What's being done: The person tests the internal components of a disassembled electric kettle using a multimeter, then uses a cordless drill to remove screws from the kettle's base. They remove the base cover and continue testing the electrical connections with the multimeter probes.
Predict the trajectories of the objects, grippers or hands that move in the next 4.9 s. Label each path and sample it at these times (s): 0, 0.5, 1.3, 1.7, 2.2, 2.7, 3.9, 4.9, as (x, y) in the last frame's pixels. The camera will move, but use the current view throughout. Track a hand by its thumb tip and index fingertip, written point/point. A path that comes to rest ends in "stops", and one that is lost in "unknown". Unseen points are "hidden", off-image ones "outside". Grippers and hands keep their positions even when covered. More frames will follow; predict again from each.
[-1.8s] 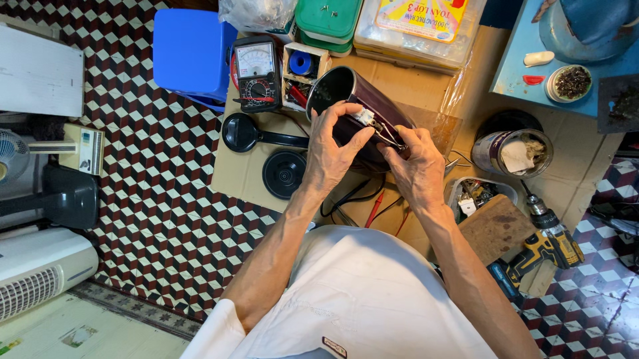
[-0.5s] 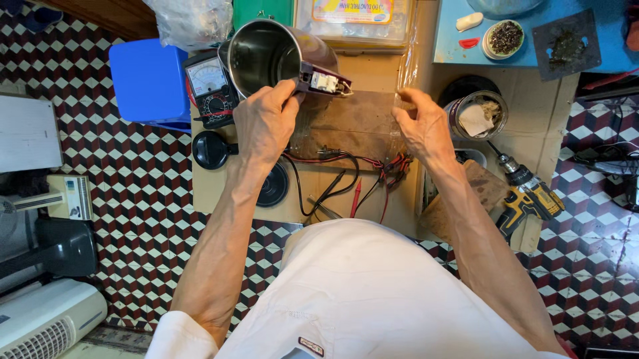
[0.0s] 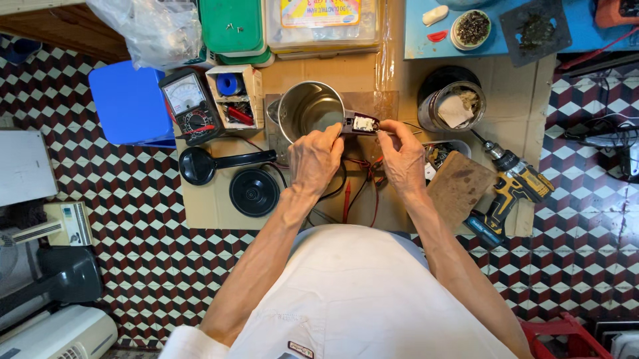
maroon steel electric kettle: (315, 114) (320, 115) (319, 115) (317, 115) (302, 122) (312, 132) stops
white kettle switch with wires: (363, 125) (369, 123) (367, 122) (382, 119) (411, 148) (402, 167) (387, 158) (375, 154)
left hand: (340, 139)/(339, 126) (347, 141)/(347, 129) (346, 141)/(345, 128) (343, 141)/(342, 131) (319, 155)/(323, 141) (355, 181)/(356, 163) (391, 178)/(393, 171) (377, 170)/(381, 168)
right hand: (380, 132)/(381, 126) (365, 126)/(381, 119) (366, 122)/(378, 119) (384, 123)/(392, 119) (424, 150)/(417, 140) (416, 168)/(408, 159) (388, 144)/(387, 146) (387, 148)/(383, 145)

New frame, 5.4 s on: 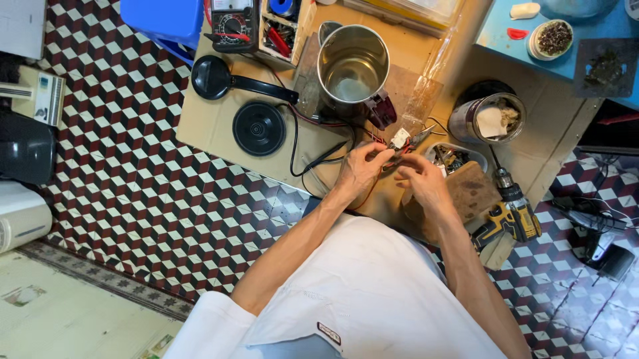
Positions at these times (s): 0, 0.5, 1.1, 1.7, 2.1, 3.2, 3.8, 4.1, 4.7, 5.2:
white kettle switch with wires: (399, 139) (389, 128) (381, 134) (382, 134) (390, 140) (429, 139) (430, 139) (427, 139) (427, 138) (415, 133)
red multimeter probe: (356, 161) (356, 161) (355, 162) (336, 155) (374, 179) (460, 164) (458, 157) (457, 157) (455, 155) (437, 157)
black multimeter probe: (327, 155) hidden hidden hidden (373, 184) (437, 178) (438, 188) (438, 190) (435, 188) (406, 181)
left hand: (390, 154)/(386, 151) (373, 140)/(371, 134) (366, 144)/(366, 140) (365, 143)/(366, 138) (376, 152)/(376, 148) (421, 150)/(420, 146) (419, 151)/(420, 143) (418, 153)/(416, 145) (418, 154)/(415, 146) (415, 148)/(416, 146)
right hand: (403, 167)/(402, 157) (365, 192)/(363, 189) (353, 176)/(363, 176) (333, 158)/(343, 156) (366, 189)/(368, 195) (438, 167)/(433, 160) (435, 167)/(429, 150) (435, 166)/(426, 152) (433, 164)/(428, 147) (415, 163)/(425, 141)

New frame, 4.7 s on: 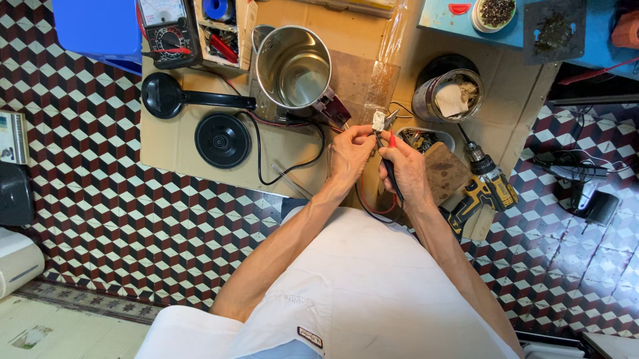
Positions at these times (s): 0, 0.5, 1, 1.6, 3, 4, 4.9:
white kettle switch with wires: (378, 122) (366, 119) (356, 117) (361, 121) (376, 125) stops
red multimeter probe: (392, 143) (378, 147) (391, 160) (382, 160) stops
black multimeter probe: (389, 173) (363, 170) (341, 168) (331, 168) (360, 150) (361, 148) hidden
left hand: (372, 140)/(369, 132) (368, 134)/(370, 131) (349, 131)/(353, 134) (348, 135)/(352, 135) (353, 146)/(358, 141) (355, 141)/(359, 138) (356, 136)/(359, 133)
right hand: (384, 149)/(379, 132) (368, 151)/(375, 127) (386, 138)/(377, 133) (370, 138)/(363, 135) (381, 137)/(376, 141) (377, 140)/(370, 141) (376, 139)/(367, 135)

